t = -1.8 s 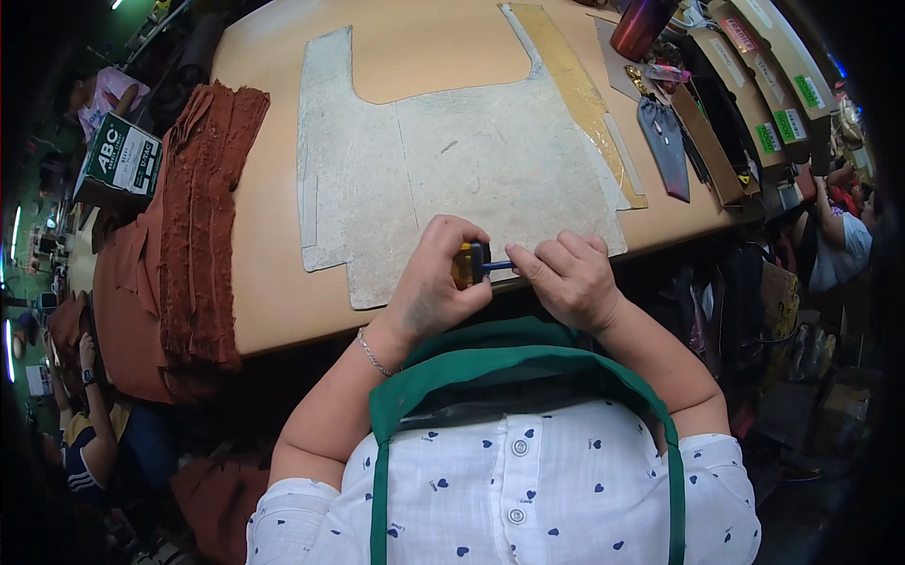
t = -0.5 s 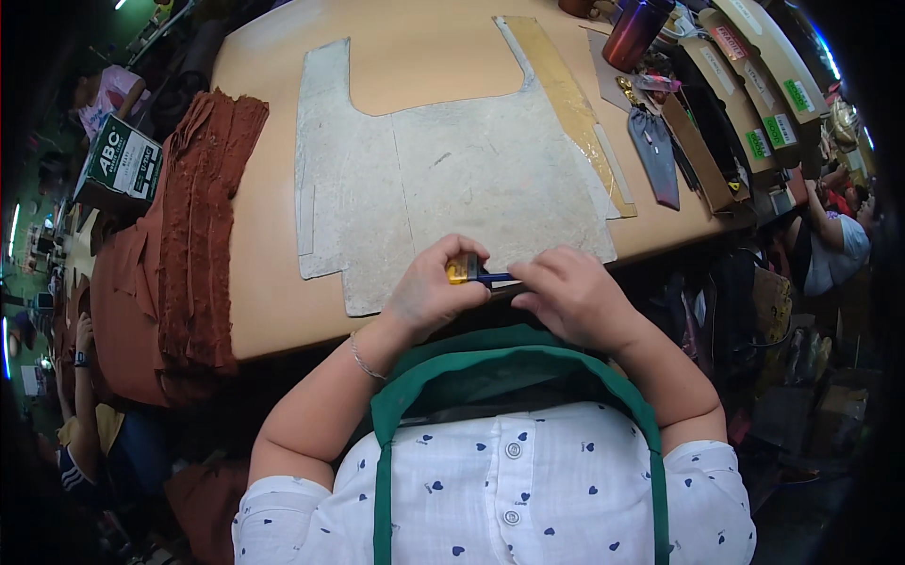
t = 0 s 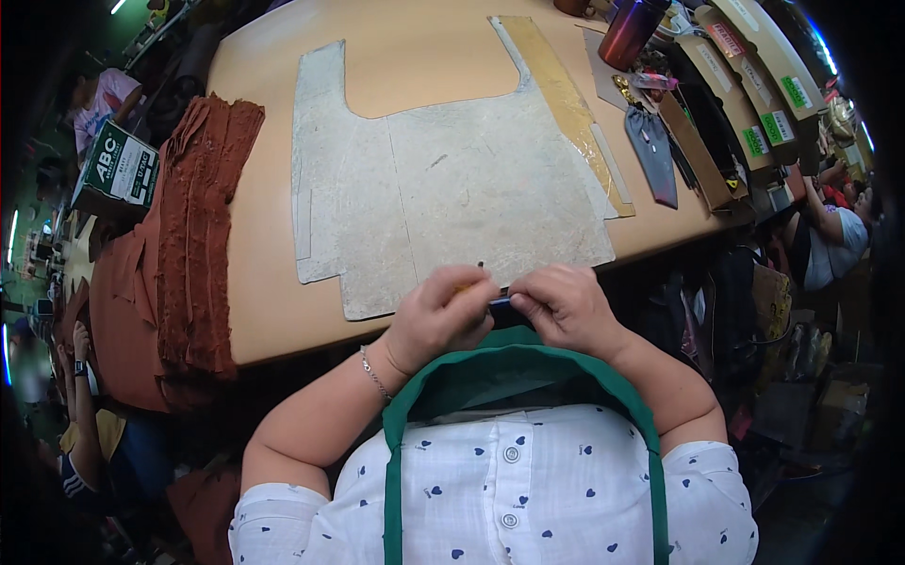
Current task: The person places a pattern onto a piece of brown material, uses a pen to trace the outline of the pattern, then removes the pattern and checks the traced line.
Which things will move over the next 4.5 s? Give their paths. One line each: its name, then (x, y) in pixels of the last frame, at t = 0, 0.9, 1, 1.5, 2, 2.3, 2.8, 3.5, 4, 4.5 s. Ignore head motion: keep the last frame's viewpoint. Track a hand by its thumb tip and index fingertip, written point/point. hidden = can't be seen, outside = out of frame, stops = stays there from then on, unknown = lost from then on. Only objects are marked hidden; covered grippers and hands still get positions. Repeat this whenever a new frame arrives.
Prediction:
blue pencil: (502, 299) (512, 247) (510, 248) (490, 249) (502, 253) (530, 231) (569, 201) (607, 171) (608, 171) (362, 251)
yellow and black pencil sharpener: (465, 290) (457, 293) (457, 293) (468, 274) (501, 279) (748, 192) hidden hidden hidden hidden
brown U-shaped fabric piece: (134, 297) (134, 297) (134, 297) (134, 297) (134, 297) (134, 297) (134, 297) (117, 309) (106, 301) (72, 347)
left hand: (480, 299)/(486, 272) (473, 306)/(474, 227) (473, 307)/(472, 228) (481, 291)/(466, 225) (498, 297)/(486, 226) (468, 296)/(463, 233) (465, 286)/(451, 241) (146, 286)/(141, 305) (49, 310)/(56, 312) (43, 387)/(41, 369)
right hand: (517, 297)/(518, 292) (534, 241)/(543, 257) (532, 242)/(540, 256) (468, 292)/(479, 268) (490, 285)/(497, 263) (735, 172)/(749, 181) (733, 171)/(739, 186) (611, 175)/(611, 168) (610, 175)/(613, 170) (369, 227)/(343, 222)

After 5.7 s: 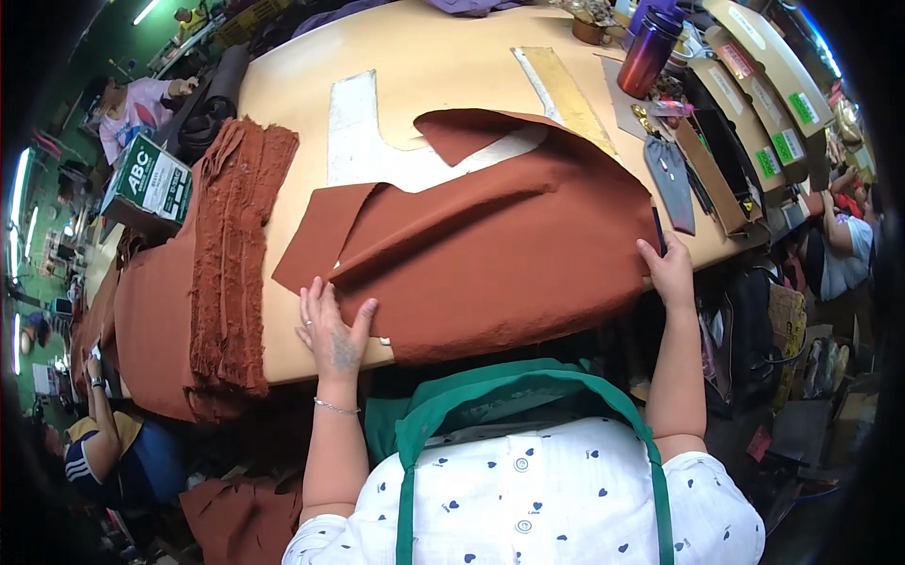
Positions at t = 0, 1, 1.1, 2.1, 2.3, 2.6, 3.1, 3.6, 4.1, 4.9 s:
blue pencil: (659, 233) (698, 243) (801, 240) (629, 161) (617, 185) (623, 201) (637, 199) (636, 169) (730, 121) (761, 205)
grey cardboard pattern with yellow tape: (424, 169) (424, 169) (424, 169) (424, 169) (424, 169) (424, 169) (424, 169) (616, 205) (653, 170) (707, 83)
brown U-shaped fabric piece: (488, 254) (505, 276) (533, 272) (441, 178) (453, 202) (455, 215) (456, 218) (460, 214) (460, 214) (466, 210)
left hand: (371, 301)/(327, 278) (322, 310)/(318, 271) (244, 346)/(248, 270) (287, 221)/(307, 203) (308, 239)/(321, 222) (333, 269)/(312, 246) (312, 275)/(286, 253) (382, 269)/(355, 228) unknown
right hand: (641, 236)/(647, 234) (696, 232)/(684, 224) (784, 240)/(757, 215) (616, 160)/(609, 168) (597, 191)/(605, 184) (608, 216)/(626, 189) (630, 212)/(647, 196) (626, 176)/(628, 183) (704, 125)/(700, 121) (751, 170)/(751, 169)

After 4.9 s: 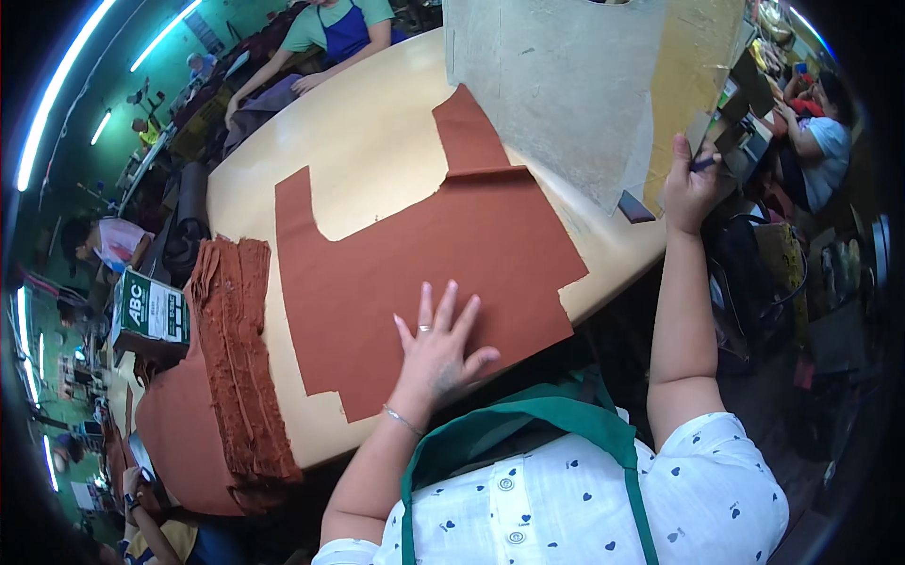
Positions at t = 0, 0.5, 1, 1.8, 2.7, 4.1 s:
blue pencil: (703, 164) (780, 252) (834, 297) (849, 303) (853, 286) (529, 190)
grey cardboard pattern with yellow tape: (587, 78) (618, 88) (661, 121) (668, 138) (609, 211) (406, 282)
brown U-shaped fabric piece: (417, 282) (439, 276) (465, 269) hidden (368, 307) (368, 307)
left hand: (494, 348)/(471, 295) (468, 154)/(456, 161) (473, 146)/(442, 137) unknown
right hand: (680, 133)/(682, 132) (756, 210)/(763, 201) (817, 259)/(821, 247) (831, 262)/(837, 247) (832, 273)/(819, 243) (530, 192)/(544, 169)

